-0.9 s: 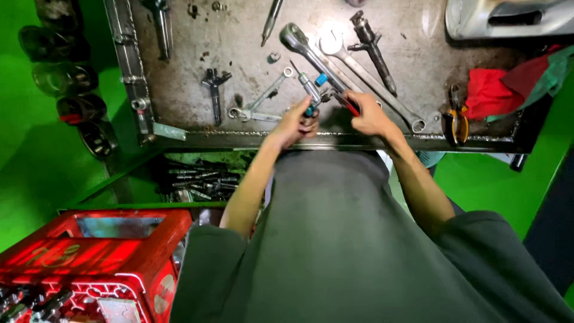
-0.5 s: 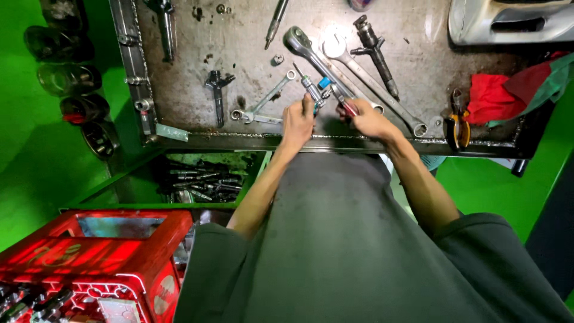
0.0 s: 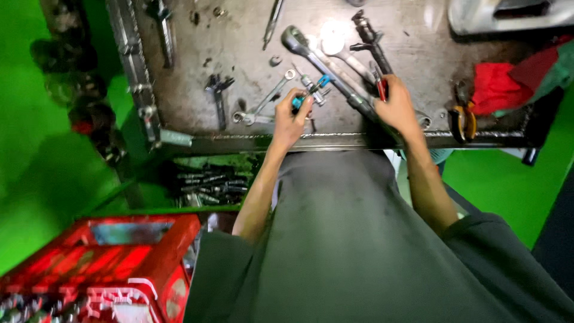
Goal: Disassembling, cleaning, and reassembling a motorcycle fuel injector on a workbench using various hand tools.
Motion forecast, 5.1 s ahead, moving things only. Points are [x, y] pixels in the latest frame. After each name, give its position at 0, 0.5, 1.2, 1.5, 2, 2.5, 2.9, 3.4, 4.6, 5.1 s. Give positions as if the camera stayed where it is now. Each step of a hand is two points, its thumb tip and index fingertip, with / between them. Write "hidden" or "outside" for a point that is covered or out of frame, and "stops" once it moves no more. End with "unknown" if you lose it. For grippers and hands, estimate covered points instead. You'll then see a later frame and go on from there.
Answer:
red-handled pliers: [380, 86] [393, 97] stops
orange and black pliers: [464, 114] [464, 114] [474, 113] [501, 116] [497, 115] [495, 113] [483, 114] [465, 126] [463, 117] [470, 114]
small blue and black screwdriver: [299, 101] [376, 109] [433, 108] [441, 105] [447, 103] [444, 104] [441, 105] [428, 120] [431, 111] [433, 111]
left hand: [308, 98]/[308, 101] [388, 109]/[386, 107] [443, 108]/[439, 108] [460, 99]/[452, 105] [466, 98]/[454, 102] [462, 101]/[450, 102] [460, 102]/[450, 103] [446, 102]/[429, 119] [447, 112]/[440, 106] [447, 114]/[439, 106]
right hand: [373, 103]/[370, 83] [418, 104]/[430, 85] [469, 117]/[464, 123] [492, 126]/[479, 128] [479, 129]/[476, 125] [473, 130]/[472, 123] [462, 131]/[461, 121] [458, 140]/[460, 104] [449, 138]/[448, 104] [460, 138]/[452, 100]

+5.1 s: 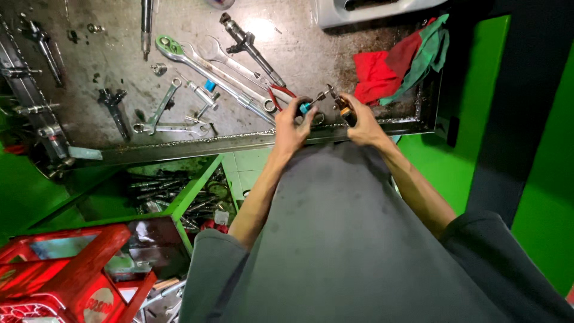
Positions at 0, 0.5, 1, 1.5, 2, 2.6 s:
orange and black pliers: [343, 107] [348, 104] [345, 102] [343, 102] [322, 100] [280, 115]
small blue and black screwdriver: [306, 107] [306, 107] [310, 109] [261, 112] [192, 119] [160, 119]
left hand: [318, 109]/[312, 101] [319, 106]/[314, 106] [312, 101]/[312, 108] [267, 104]/[265, 106] [203, 115]/[193, 112] [158, 121]/[152, 111]
right hand: [350, 129]/[335, 93] [353, 127]/[336, 93] [352, 125]/[335, 93] [344, 119]/[347, 88] [313, 107]/[323, 77] [172, 117]/[171, 112]

